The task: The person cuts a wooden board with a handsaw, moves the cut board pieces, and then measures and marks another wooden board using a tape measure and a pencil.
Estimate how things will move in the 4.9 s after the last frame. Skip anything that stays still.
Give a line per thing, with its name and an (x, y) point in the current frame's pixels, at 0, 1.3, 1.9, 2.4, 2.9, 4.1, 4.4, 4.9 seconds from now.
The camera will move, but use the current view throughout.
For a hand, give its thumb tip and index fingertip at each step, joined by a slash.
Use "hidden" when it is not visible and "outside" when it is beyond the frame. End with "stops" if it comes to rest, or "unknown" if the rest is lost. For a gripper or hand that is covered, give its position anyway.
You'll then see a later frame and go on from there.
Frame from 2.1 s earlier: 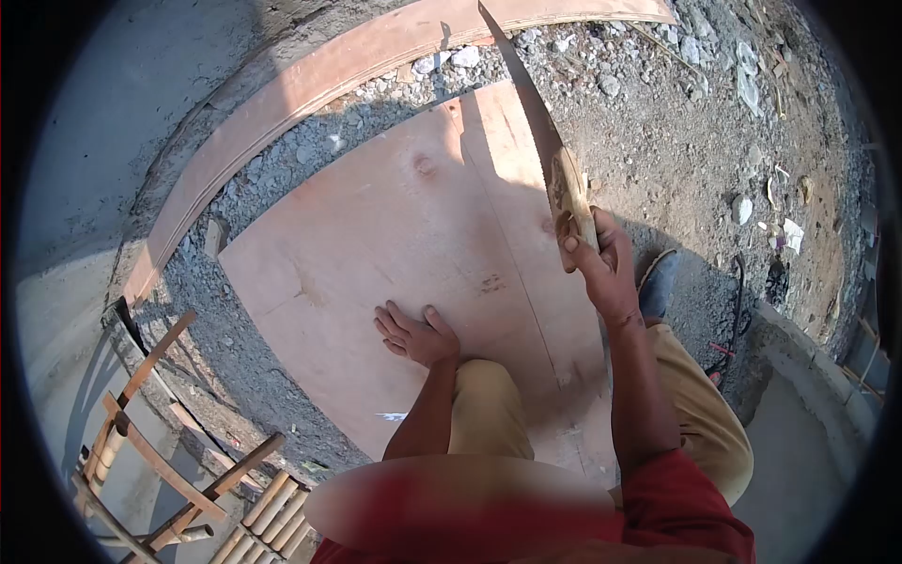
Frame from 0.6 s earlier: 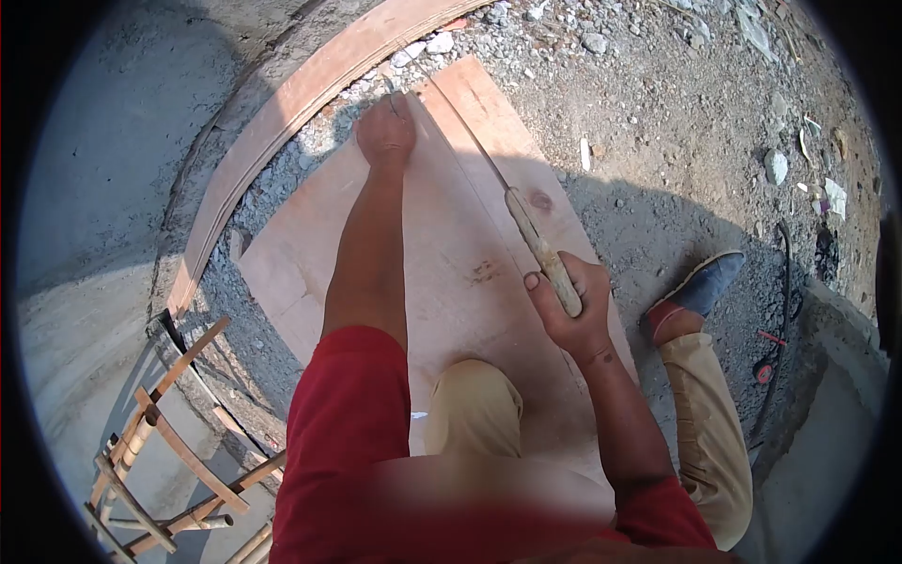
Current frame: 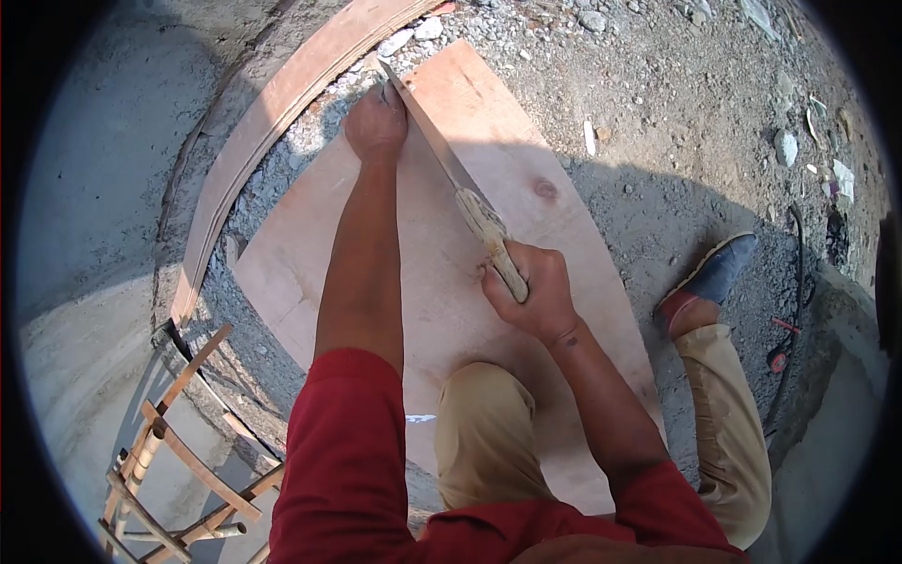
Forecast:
handsaw with wooden handle: (459, 183) (474, 197) (421, 141) (449, 182) (453, 176) (448, 155) (501, 237) (456, 170)
right hand: (486, 271)/(499, 272) (499, 275)/(514, 294) (448, 199)/(463, 219) (474, 254)/(495, 275) (483, 252)/(499, 276) (476, 219)/(485, 234) (527, 323)/(539, 336) (483, 243)/(492, 255)

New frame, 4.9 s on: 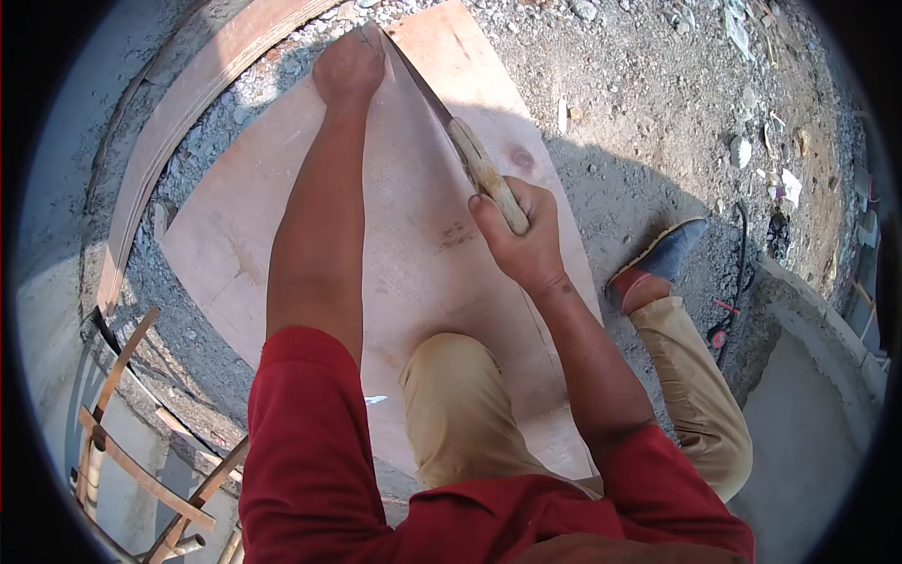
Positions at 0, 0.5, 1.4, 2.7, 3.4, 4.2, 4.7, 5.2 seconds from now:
handsaw with wooden handle: (454, 124) (443, 92) (464, 134) (455, 136) (525, 254) (534, 292) (509, 234) (485, 173)
left hand: (372, 24)/(361, 48) (376, 24)/(360, 47) (380, 25)/(364, 46) (368, 33)/(356, 50) (379, 37)/(355, 46) (401, 34)/(375, 51) stops
right hand: (477, 205)/(483, 219) (464, 178)/(471, 187) (488, 224)/(497, 235) (481, 221)/(492, 236) (550, 352)/(562, 366) (552, 377)/(553, 375) (529, 331)/(530, 323) (495, 257)/(504, 254)

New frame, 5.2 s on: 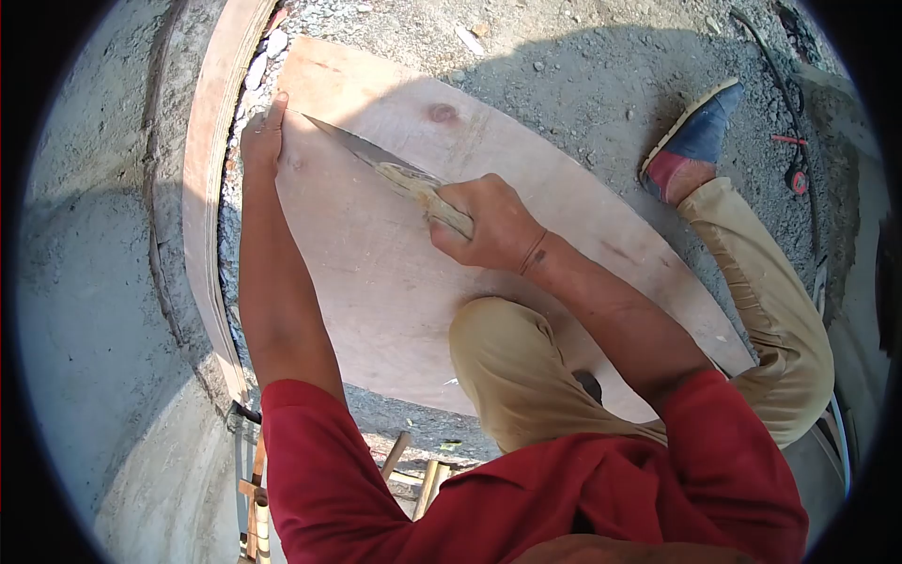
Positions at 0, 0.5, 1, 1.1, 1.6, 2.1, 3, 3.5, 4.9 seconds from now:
handsaw with wooden handle: (385, 166) (384, 164) (418, 181) (493, 236) (534, 262) (526, 248) (529, 249) (468, 203) (468, 207)
left hand: (281, 92)/(277, 115) (296, 101)/(280, 112) (298, 104)/(280, 115) (294, 102)/(279, 114) (294, 101)/(278, 117) (297, 100)/(280, 116) (296, 102)/(282, 117) (296, 99)/(279, 115) (292, 104)/(256, 116)
right hand: (439, 230)/(453, 220) (445, 230)/(465, 220) (474, 255)/(488, 250) (562, 327)/(571, 318) (589, 340)/(590, 333) (584, 326)/(594, 322) (590, 332)/(596, 324) (534, 272)/(540, 266) (523, 273)/(528, 268)

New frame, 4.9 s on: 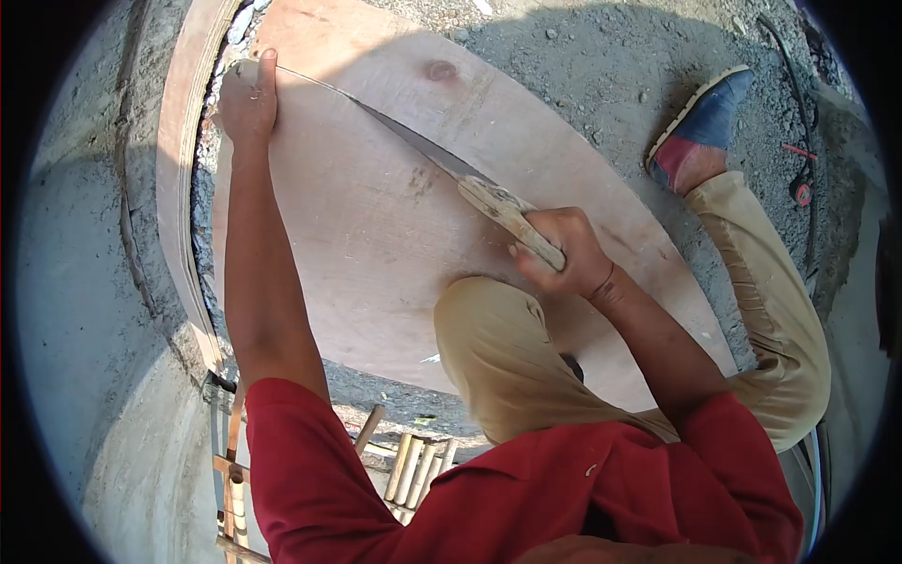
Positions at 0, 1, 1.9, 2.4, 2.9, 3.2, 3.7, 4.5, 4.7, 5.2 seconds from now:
handsaw with wooden handle: (462, 175) (457, 165) (495, 201) (489, 203) (519, 229) (556, 275) (568, 275) (558, 254) (615, 316) (603, 297)
left hand: (274, 56)/(235, 70) (437, 188)/(376, 165) (431, 185)/(373, 167) (432, 189)/(378, 174) (531, 248)/(485, 234) (529, 248)/(485, 236) unknown
right hand: (519, 254)/(525, 248) (501, 242)/(511, 237) (501, 246)/(517, 236) (502, 238)/(521, 233) (505, 256)/(520, 242) (569, 297)/(579, 293) (595, 305)/(599, 298) (564, 276)/(576, 267) (636, 354)/(639, 353) (619, 331)/(622, 328)

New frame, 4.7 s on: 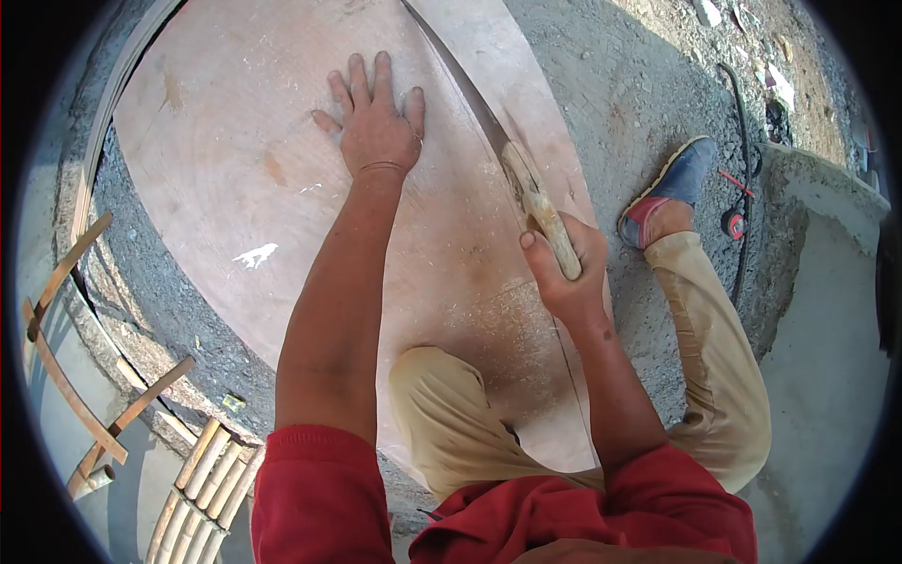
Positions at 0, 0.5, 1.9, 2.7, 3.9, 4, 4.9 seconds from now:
handsaw with wooden handle: (502, 144) (489, 126) (478, 99) (517, 181) (483, 109) (527, 203) (537, 218)
right hand: (526, 231)/(530, 244) (503, 194)/(506, 205) (502, 180)/(506, 189) (537, 263)/(540, 270) (505, 190)/(515, 201) (551, 294)/(552, 300) (564, 314)/(560, 306)

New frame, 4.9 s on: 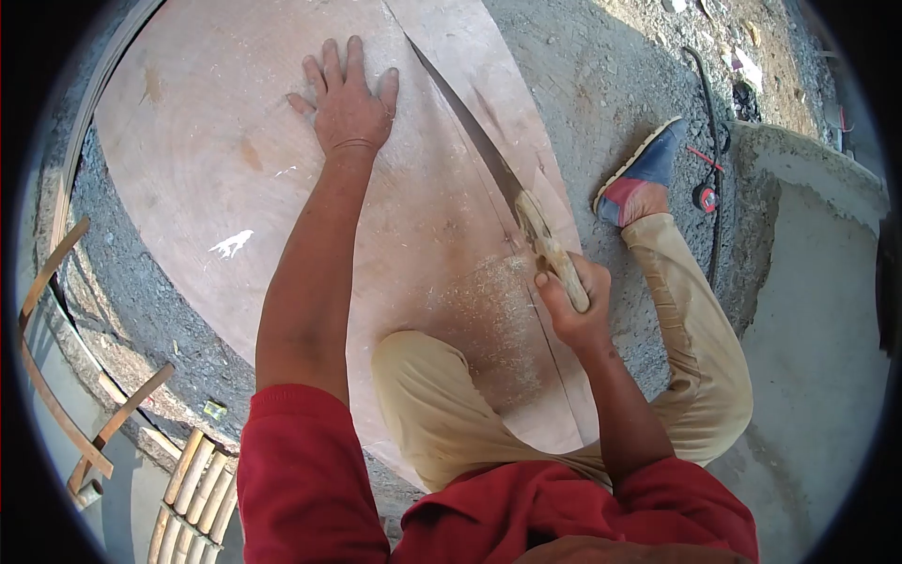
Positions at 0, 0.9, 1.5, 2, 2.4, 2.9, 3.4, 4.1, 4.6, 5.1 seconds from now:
handsaw with wooden handle: (509, 180) (510, 182) (493, 168) (475, 129) (513, 202) (506, 205) (492, 162) (506, 189) (487, 149) (489, 148)
right hand: (542, 272)/(537, 267) (539, 265)/(533, 252) (520, 245)/(515, 243) (502, 201)/(503, 206) (543, 281)/(539, 273) (535, 286)/(529, 276) (520, 238)/(525, 250) (532, 261)/(535, 270) (508, 217)/(512, 224) (514, 231)/(520, 241)

